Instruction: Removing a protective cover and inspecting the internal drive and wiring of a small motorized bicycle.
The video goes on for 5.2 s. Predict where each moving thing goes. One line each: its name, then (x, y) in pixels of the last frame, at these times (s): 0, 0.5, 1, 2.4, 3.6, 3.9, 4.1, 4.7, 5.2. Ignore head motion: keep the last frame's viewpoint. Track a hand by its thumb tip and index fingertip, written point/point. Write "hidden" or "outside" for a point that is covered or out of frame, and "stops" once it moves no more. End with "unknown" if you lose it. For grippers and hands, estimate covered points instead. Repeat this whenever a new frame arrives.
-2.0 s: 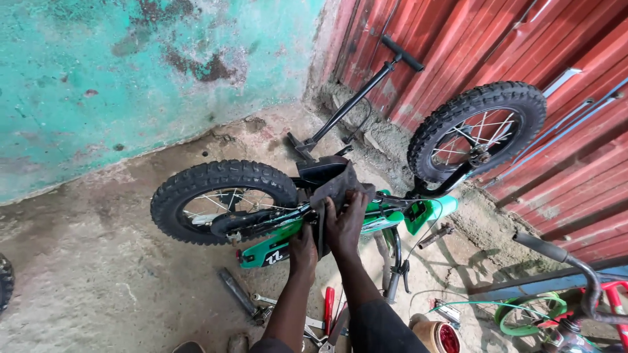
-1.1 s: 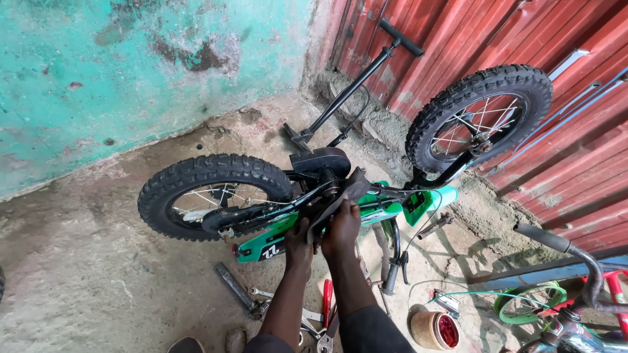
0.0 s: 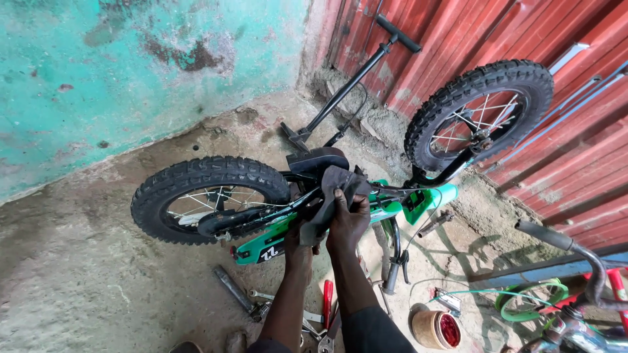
dark grey rag: (334, 196) (326, 198) (326, 204) (334, 219) (319, 201) (314, 209) (317, 212) (310, 211) (310, 257)
left hand: (306, 219)/(315, 226) (306, 221)/(313, 222) (306, 219)/(314, 220) (290, 241)/(297, 246) (292, 271)/(298, 279) (288, 276)/(295, 282) (284, 276)/(292, 281) (285, 284)/(293, 289) (300, 267)/(297, 257)
right hand: (337, 186)/(349, 196) (322, 197)/(342, 185) (333, 187)/(342, 191) (339, 204)/(345, 210) (332, 202)/(333, 193) (331, 200)/(322, 194) (339, 208)/(332, 197) (332, 209)/(328, 200) (320, 263)/(313, 259)

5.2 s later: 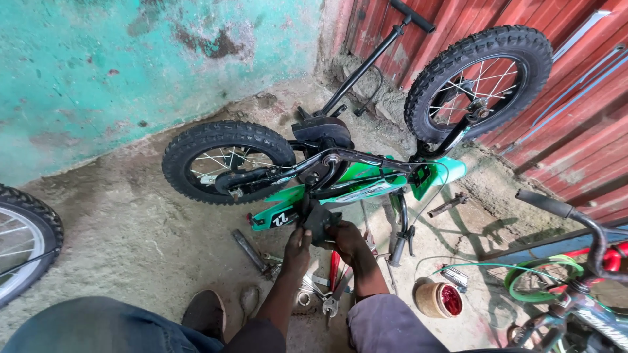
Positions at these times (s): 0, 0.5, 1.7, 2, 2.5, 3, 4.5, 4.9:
dark grey rag: (319, 222) (332, 231) (343, 261) (336, 248) (319, 275) (327, 278) (309, 308) (309, 274)
left hand: (308, 227)/(307, 221) (314, 227)/(314, 228) (337, 240)/(339, 245) (345, 277)/(328, 241) (298, 232)/(308, 236) (333, 243)/(338, 227) (296, 234)/(305, 223) (301, 232)/(313, 227)
right hand: (328, 227)/(322, 224) (356, 237)/(353, 243) (346, 231)/(351, 230) (360, 229)/(360, 229) (330, 244)/(335, 234) (345, 243)/(339, 231) (313, 235)/(302, 234) (307, 264)/(310, 250)

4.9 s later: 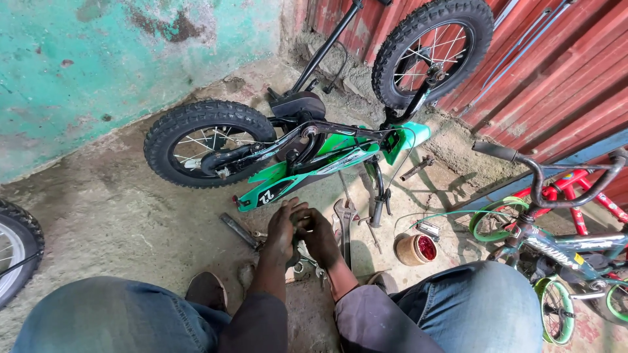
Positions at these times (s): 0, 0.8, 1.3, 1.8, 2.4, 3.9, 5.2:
dark grey rag: (298, 235) (311, 244) (304, 240) (323, 213) (324, 207) (296, 199) (320, 241)
left hand: (285, 203)/(296, 198) (309, 207)/(310, 206) (295, 201)/(306, 205) (295, 208)/(295, 213) (273, 197)/(294, 200) (267, 168)/(269, 170) (257, 213)/(261, 221)
right hand: (295, 230)/(296, 217) (318, 210)/(315, 216) (303, 222)/(309, 218) (350, 209)/(352, 210) (329, 238)/(325, 230) (300, 179)/(300, 180) (320, 248)/(320, 250)

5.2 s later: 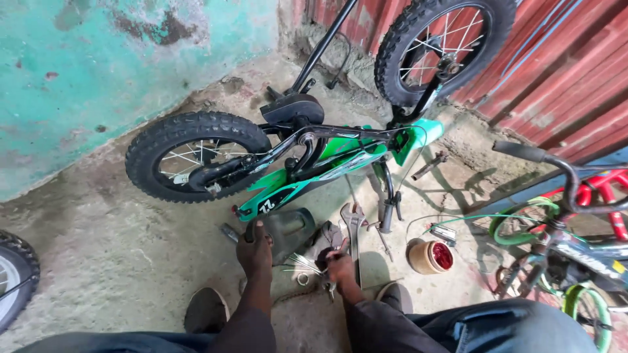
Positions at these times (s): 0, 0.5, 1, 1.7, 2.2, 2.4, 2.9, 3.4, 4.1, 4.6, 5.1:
dark grey rag: (328, 247) (326, 228) (277, 206) (272, 217) (323, 191) (287, 200) (290, 214) (297, 254) (278, 251) (302, 220) (323, 237)
black and teal plastic chain guard: (286, 233) (283, 233) (307, 223) (316, 235) (301, 222) (322, 222) (323, 196) (300, 202) (320, 184) (306, 192) (303, 186)
left hand: (258, 223)/(262, 231) (237, 225)/(253, 229) (249, 210)/(261, 226) (240, 205)/(264, 216) (250, 194)/(269, 212) (261, 195)/(272, 204) (258, 185)/(270, 199) (283, 190)/(283, 194) (259, 190)/(270, 197) (249, 186)/(259, 184) (251, 186)/(256, 180)
right hand: (329, 254)/(329, 256) (332, 222)/(341, 222) (271, 220)/(271, 214) (267, 228)/(266, 218) (342, 183)/(340, 176) (295, 209)/(300, 204) (274, 247)/(265, 241) (287, 242)/(286, 241) (274, 224)/(262, 220) (273, 251)/(266, 246) (322, 213)/(319, 206)

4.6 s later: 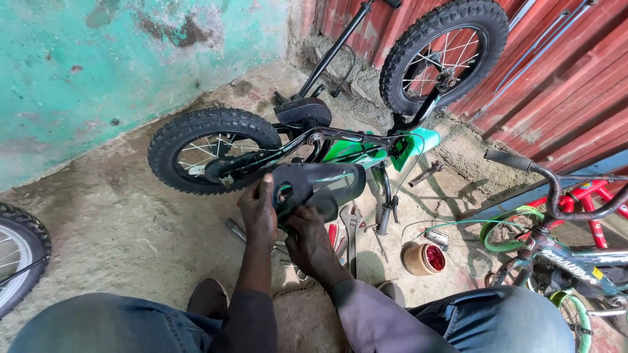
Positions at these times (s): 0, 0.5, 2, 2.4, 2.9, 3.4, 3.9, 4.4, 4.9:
dark grey rag: (316, 210) (331, 228) (300, 240) (301, 246) (331, 225) (372, 231) (358, 220) (334, 237) (331, 228)
black and teal plastic chain guard: (316, 188) (314, 182) (314, 188) (317, 191) (319, 196) (329, 206) (324, 204) (314, 207) (309, 201)
left hand: (265, 179)/(274, 179) (268, 179)/(272, 175) (289, 187)/(288, 190) (288, 188)/(290, 193) (270, 188)/(280, 194) (293, 189)/(301, 194) (284, 180)/(294, 195) (292, 188)/(291, 206) (279, 189)/(282, 199)
right hand: (288, 237)/(282, 232) (331, 207)/(328, 200) (304, 221)/(297, 218) (302, 222)/(299, 218) (348, 201)/(345, 198) (332, 200)/(327, 193) (346, 198)/(340, 189) (338, 221)/(343, 224) (373, 204)/(362, 205)

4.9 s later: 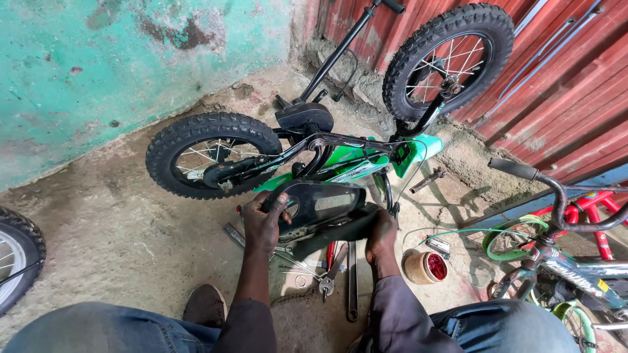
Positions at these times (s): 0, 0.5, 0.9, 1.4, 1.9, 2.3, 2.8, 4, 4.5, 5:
dark grey rag: (336, 233) (349, 236) (313, 248) (296, 258) (300, 246) (287, 256) (322, 243) (341, 267) (352, 241) (367, 210)
black and teal plastic chain guard: (314, 206) (318, 211) (316, 211) (311, 207) (312, 207) (314, 203) (316, 205) (320, 238) (312, 239) (312, 239)
left hand: (284, 194)/(287, 204) (295, 198)/(295, 207) (299, 198)/(301, 204) (292, 197)/(293, 202) (294, 199)/(293, 205) (283, 196)/(287, 204) (269, 193)/(280, 199) (307, 207)/(315, 207) (298, 201)/(301, 196) (293, 204)/(295, 198)
right hand: (379, 209)/(367, 210) (346, 226)/(345, 227) (334, 229)/(327, 229) (316, 226)/(307, 228) (307, 226)/(299, 233) (295, 230)/(286, 238) (341, 215)/(335, 218) (376, 201)/(365, 206) (386, 197)/(383, 208) (402, 190)/(402, 196)

